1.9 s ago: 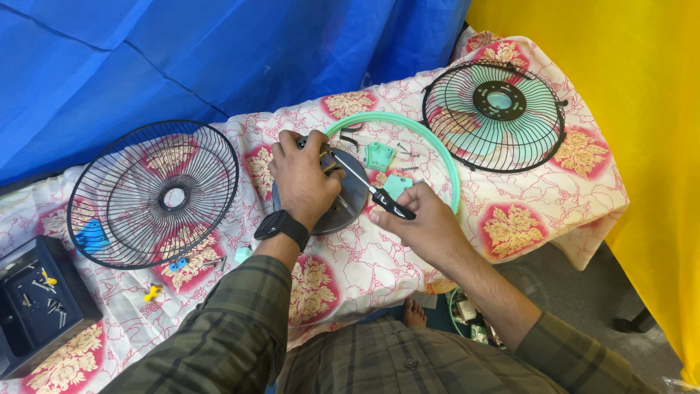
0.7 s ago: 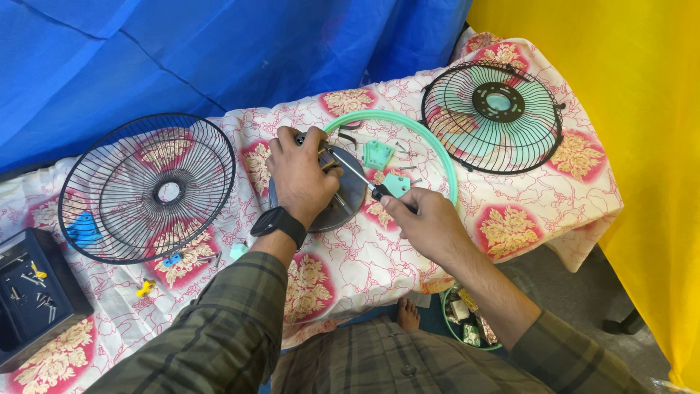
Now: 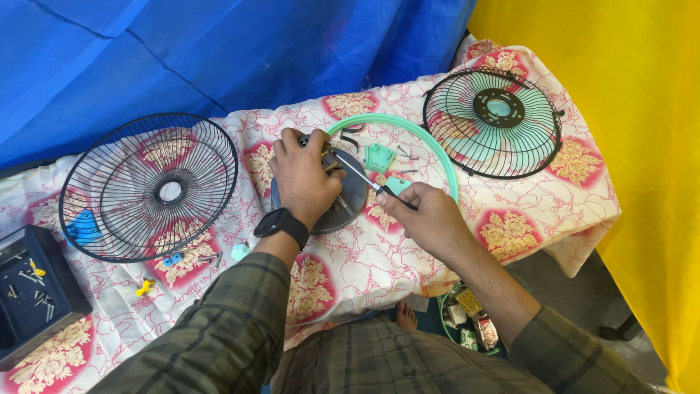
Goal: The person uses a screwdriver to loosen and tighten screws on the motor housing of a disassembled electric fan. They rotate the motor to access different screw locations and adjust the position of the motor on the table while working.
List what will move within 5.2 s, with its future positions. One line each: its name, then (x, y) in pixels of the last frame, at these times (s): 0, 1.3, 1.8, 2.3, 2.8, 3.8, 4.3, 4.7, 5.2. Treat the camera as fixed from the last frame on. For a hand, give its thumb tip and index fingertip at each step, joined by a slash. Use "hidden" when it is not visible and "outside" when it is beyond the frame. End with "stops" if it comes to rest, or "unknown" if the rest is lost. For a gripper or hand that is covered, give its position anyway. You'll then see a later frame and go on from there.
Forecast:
black-handled screwdriver: (383, 192) (383, 195) (385, 197) (377, 202) (377, 204) (375, 200) (374, 203) (375, 200) (376, 196)
right hand: (383, 204)/(403, 212) (388, 203)/(400, 216) (385, 205)/(399, 217) (376, 208)/(378, 224) (377, 218)/(391, 226) (373, 214)/(383, 226) (369, 211)/(379, 228) (376, 218)/(389, 213) (377, 213)/(399, 214)

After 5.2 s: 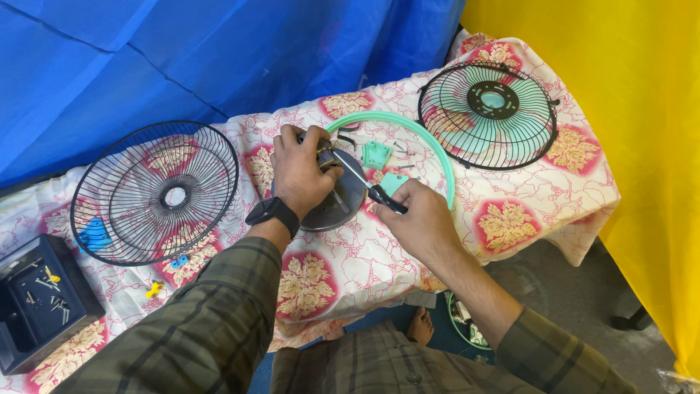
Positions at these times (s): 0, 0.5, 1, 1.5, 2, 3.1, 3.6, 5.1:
right hand: (377, 208)/(398, 209) (377, 211)/(394, 213) (371, 211)/(390, 212) (371, 208)/(392, 212) (379, 190)/(382, 213) (381, 196)/(390, 211) (385, 189)/(375, 213) (378, 193)/(373, 220)

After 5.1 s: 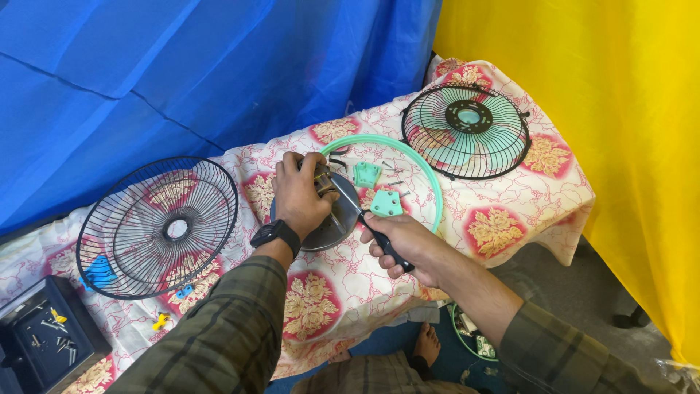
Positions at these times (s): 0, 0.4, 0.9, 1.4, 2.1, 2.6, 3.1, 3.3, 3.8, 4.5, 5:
black-handled screwdriver: (364, 217) (452, 202) (492, 193) (498, 183) (355, 240) (346, 242) (343, 244) (342, 243) (344, 244) (342, 248) (349, 243)
left hand: (335, 198)/(322, 161) (335, 201)/(318, 150) (312, 210)/(287, 161) (309, 210)/(286, 171) (316, 207)/(287, 180) (316, 204)/(290, 179) (322, 204)/(291, 180) stops
right hand: (371, 214)/(368, 240) (448, 211)/(440, 218) (474, 192)/(476, 206) (484, 180)/(499, 181) (358, 257)/(365, 242) (348, 259)/(355, 247) (343, 259)/(352, 248) (341, 259)/(351, 249) (344, 257)/(347, 255) (344, 258)/(342, 260) (349, 243)/(346, 257)

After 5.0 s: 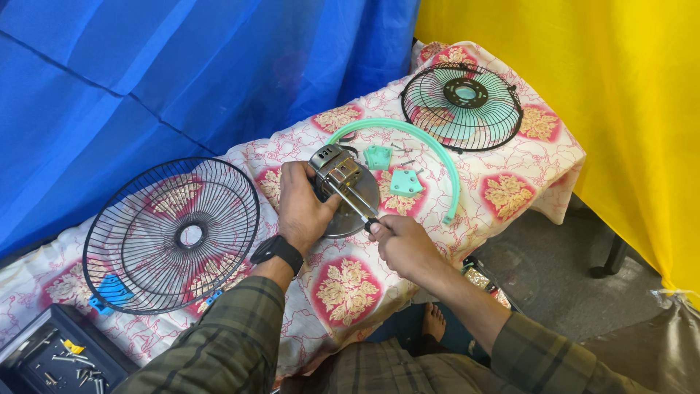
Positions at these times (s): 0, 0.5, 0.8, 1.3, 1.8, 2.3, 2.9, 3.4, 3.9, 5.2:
black-handled screwdriver: (372, 225) (369, 228) (376, 226) (405, 210) (419, 194) (391, 206) (385, 209) (382, 211) stops
left hand: (338, 195)/(309, 172) (338, 196)/(310, 176) (341, 194)/(312, 175) (335, 208)/(297, 172) (334, 196)/(300, 161) (341, 189)/(300, 166) (339, 187)/(305, 170) (343, 192)/(309, 171) (343, 194)/(310, 172) (344, 195)/(317, 176)
right hand: (372, 224)/(369, 240) (376, 218)/(371, 244) (384, 213)/(380, 245) (402, 216)/(404, 232) (417, 203)/(417, 213) (398, 222)/(399, 221) (392, 223)/(392, 211) stops

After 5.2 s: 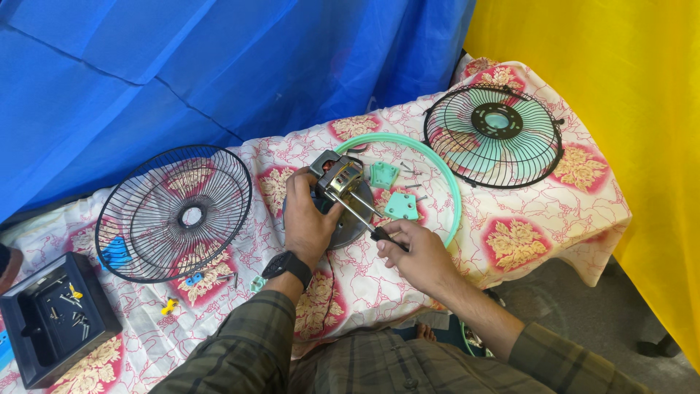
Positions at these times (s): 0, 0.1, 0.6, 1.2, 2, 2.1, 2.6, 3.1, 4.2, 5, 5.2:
right hand: (380, 245)/(384, 232) (377, 248)/(389, 238) (385, 229)/(386, 251) (377, 251)/(392, 241) (386, 230)/(394, 249) (386, 236)/(394, 246) (387, 232)/(395, 239) (384, 239)/(396, 246) (389, 233)/(394, 257) (391, 252)/(409, 241) (396, 232)/(405, 250)

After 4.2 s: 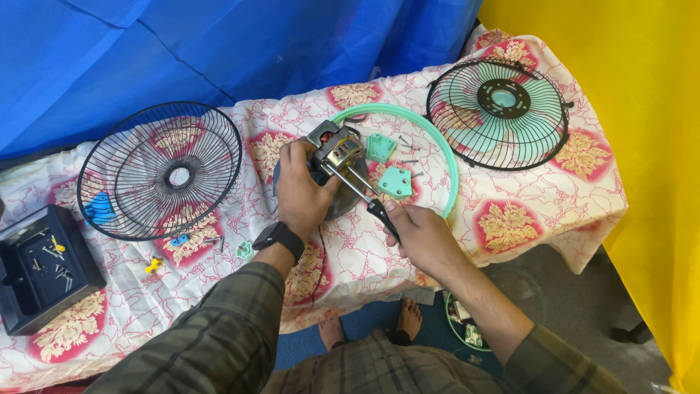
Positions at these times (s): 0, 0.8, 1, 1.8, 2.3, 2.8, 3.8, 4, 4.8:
right hand: (387, 208)/(391, 233) (388, 227)/(408, 217) (395, 207)/(402, 226) (379, 238)/(400, 230) (386, 233)/(408, 223) (385, 228)/(407, 225) (389, 207)/(382, 241) (379, 213)/(384, 243) (384, 214)/(371, 235)

